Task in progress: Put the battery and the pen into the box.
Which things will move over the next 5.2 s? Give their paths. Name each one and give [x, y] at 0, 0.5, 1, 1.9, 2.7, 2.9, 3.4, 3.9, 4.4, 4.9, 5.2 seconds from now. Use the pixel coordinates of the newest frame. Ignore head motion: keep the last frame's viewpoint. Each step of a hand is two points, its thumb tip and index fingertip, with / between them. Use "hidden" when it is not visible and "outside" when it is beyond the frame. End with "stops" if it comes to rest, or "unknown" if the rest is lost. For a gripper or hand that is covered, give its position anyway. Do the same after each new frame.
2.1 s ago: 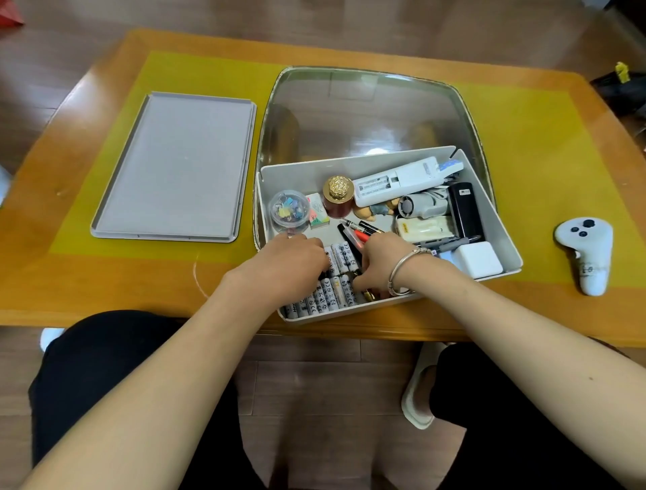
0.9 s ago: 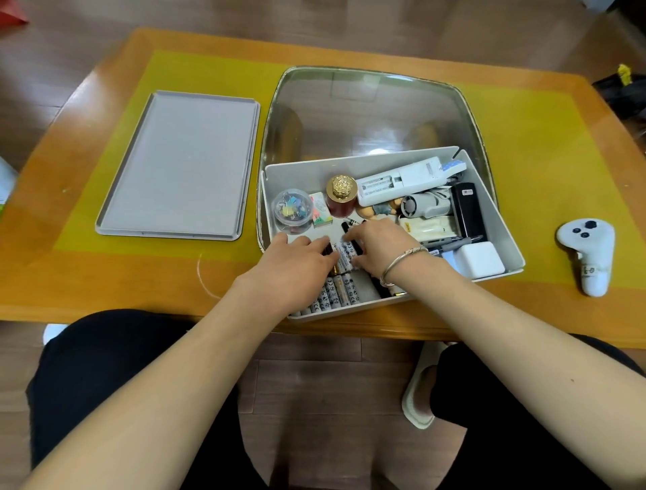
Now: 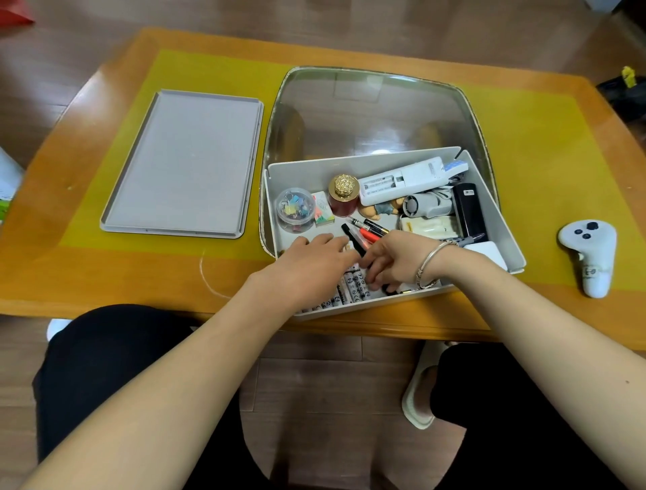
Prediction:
black marker pen: [354, 241] [354, 241] [354, 241] [354, 241] [354, 241] [360, 256] [371, 246] [465, 186] [453, 191] stops
pink pen: hidden [376, 259] [376, 259] [376, 259] [376, 259] [368, 248] [387, 246] [484, 197] [488, 217] stops
black and gold battery: hidden [397, 270] [396, 255] [361, 242] [361, 250] [361, 252] [360, 258] stops
left hand: [321, 270]/[360, 248] [326, 277]/[368, 273] [332, 270]/[366, 249] [327, 277]/[371, 268] [323, 268]/[347, 250] [323, 269]/[347, 252] [322, 267]/[346, 249] [335, 267]/[375, 240] [340, 268]/[369, 241] [334, 270]/[371, 253] [329, 265]/[360, 233]
right hand: [376, 283]/[360, 271] [407, 286]/[408, 283] [396, 262]/[402, 257] [363, 244]/[357, 235] [358, 280]/[376, 258] [366, 284]/[384, 280] [383, 269]/[401, 270] [457, 222]/[491, 205] [387, 220]/[387, 217] [384, 222]/[385, 223] [386, 224]/[382, 222]

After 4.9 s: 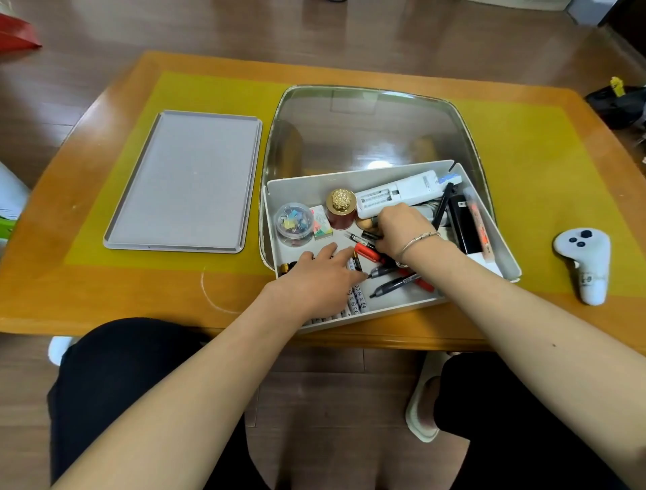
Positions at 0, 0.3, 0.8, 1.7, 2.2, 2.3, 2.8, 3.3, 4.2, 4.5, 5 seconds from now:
gray-grip gel pen: [385, 270] [385, 270] [385, 270] [385, 270] [385, 270] [385, 270] [385, 270] [385, 270] [385, 270] [378, 272] [381, 229]
black and gold battery: [370, 235] [375, 243] [368, 294] [374, 298] [374, 298] [374, 298] [369, 298] stops
left hand: [334, 283]/[369, 265] [328, 278]/[358, 245] [331, 280]/[361, 252] [319, 268]/[336, 247] [323, 268]/[341, 244] [322, 267]/[339, 246] [319, 264]/[336, 244] [272, 222]/[274, 182] [277, 226]/[282, 195] [278, 225]/[282, 193] [277, 223]/[280, 190]
right hand: [382, 234]/[382, 235] [383, 237]/[379, 234] [374, 297]/[370, 285] [374, 272]/[352, 250] [372, 267]/[347, 240] [368, 268]/[340, 244] [377, 284]/[356, 253] [360, 260]/[337, 248] [382, 239]/[381, 240] [385, 252]/[379, 249] [380, 232]/[383, 224]

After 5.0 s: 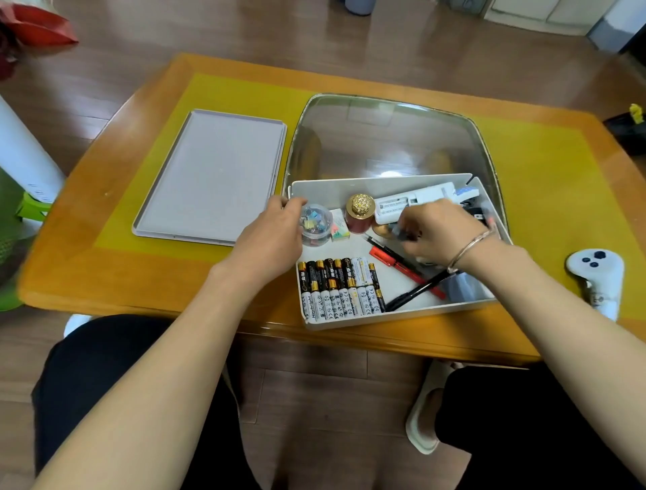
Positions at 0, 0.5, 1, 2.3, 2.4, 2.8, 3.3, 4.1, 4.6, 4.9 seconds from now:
red pen: [407, 272] [407, 272] [385, 256] [382, 294] stops
gray-grip gel pen: [404, 232] [358, 223] [353, 197] [343, 247] [340, 249] [369, 239] [357, 203] [339, 252] [349, 252] [356, 252]
slim black pen: [396, 258] [396, 258] [380, 246] [377, 289] stops
left hand: [299, 222]/[304, 191] [354, 231]/[345, 215] [338, 206]/[329, 210] [371, 275]/[355, 261] [376, 281]/[358, 268] [363, 258]/[363, 240] [359, 218]/[355, 215] [378, 277]/[368, 264] [355, 278]/[347, 246] [347, 279]/[342, 244]
right hand: [397, 238]/[401, 230] [377, 219]/[388, 218] [394, 261]/[396, 258] [371, 250]/[372, 238] [373, 251]/[369, 243] [385, 235]/[378, 233] [369, 217]/[369, 184] [364, 250]/[362, 244] [386, 261]/[377, 250] [425, 288]/[413, 280]

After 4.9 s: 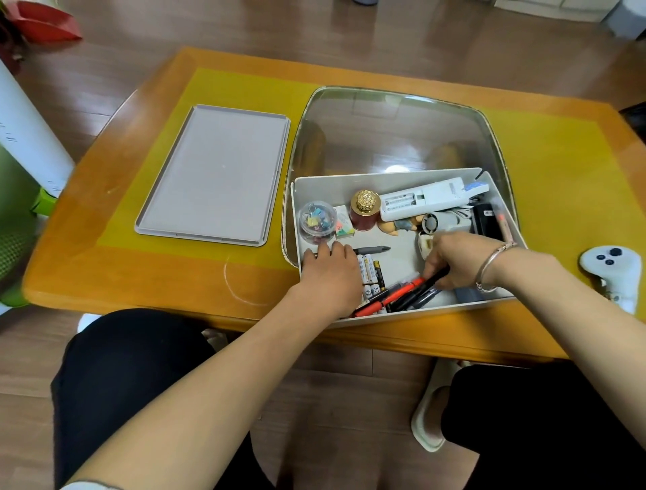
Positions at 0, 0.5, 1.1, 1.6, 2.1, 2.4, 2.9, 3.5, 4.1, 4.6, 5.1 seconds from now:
black marker pen: [412, 294] [412, 294] [412, 294] [412, 294] [412, 294] [412, 294] [401, 308] [418, 284] [422, 222] [423, 304] [423, 304]
gray-grip gel pen: [426, 295] [411, 295] [421, 280] [356, 240] [338, 246] [343, 244] [360, 243] stops
right hand: [432, 287]/[420, 278] [427, 294]/[415, 284] [444, 269]/[435, 267] [379, 242]/[372, 234] [368, 241]/[356, 239] [367, 245]/[352, 244] [412, 307]/[408, 302] [411, 287]/[403, 281] [416, 217]/[419, 209] [444, 253]/[445, 253] [402, 286]/[393, 281]

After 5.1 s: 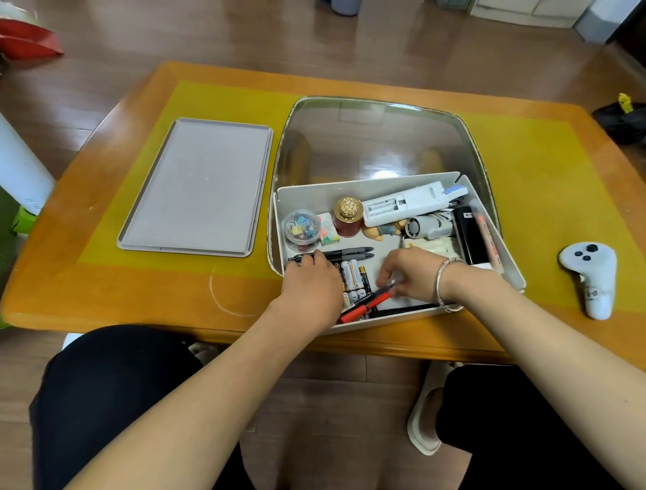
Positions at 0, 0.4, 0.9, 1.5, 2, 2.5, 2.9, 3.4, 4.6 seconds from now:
red pen: [367, 306] [367, 306] [367, 306] [367, 306] [367, 306] [367, 306] [371, 305] [395, 235] [329, 242]
slim black pen: [371, 296] [373, 262] [357, 247] [330, 241] [344, 244] [339, 245] [339, 245] hidden hidden
left hand: [329, 292]/[326, 255] [324, 286]/[323, 256] [326, 289]/[323, 263] [331, 286]/[328, 248] [336, 283]/[328, 238] [330, 287]/[328, 244] [325, 290]/[327, 246] [374, 221]/[357, 203] [348, 276]/[343, 256]
right hand: [388, 290]/[379, 286] [405, 252]/[395, 252] [385, 228]/[379, 228] [361, 238]/[353, 237] [383, 246]/[364, 239] [378, 255]/[366, 247] [391, 307]/[383, 301] [391, 261]/[390, 249] [363, 236]/[364, 232]

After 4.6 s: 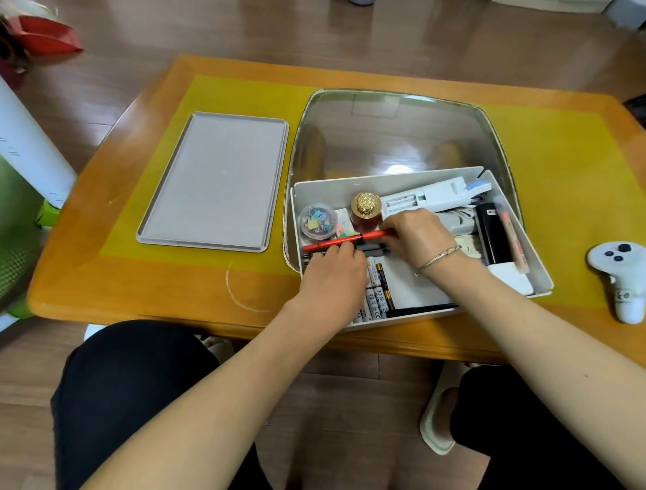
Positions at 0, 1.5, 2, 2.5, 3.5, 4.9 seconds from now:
black marker pen: [421, 310] [432, 261] [378, 244] [373, 241] [368, 248] [368, 248]
pink pen: [514, 241] [514, 241] [514, 241] [514, 241] [518, 218] [384, 239]
red pen: [349, 239] [364, 238] stops
left hand: [365, 274]/[360, 253] [352, 270]/[352, 249] [353, 249]/[359, 241] [351, 254]/[356, 235] [369, 279]/[351, 239] [353, 242]/[349, 241]
right hand: [381, 233]/[382, 229] [412, 244]/[417, 243] [398, 250]/[395, 234] [387, 238]/[380, 232] [507, 235]/[517, 204] [401, 244]/[400, 231]

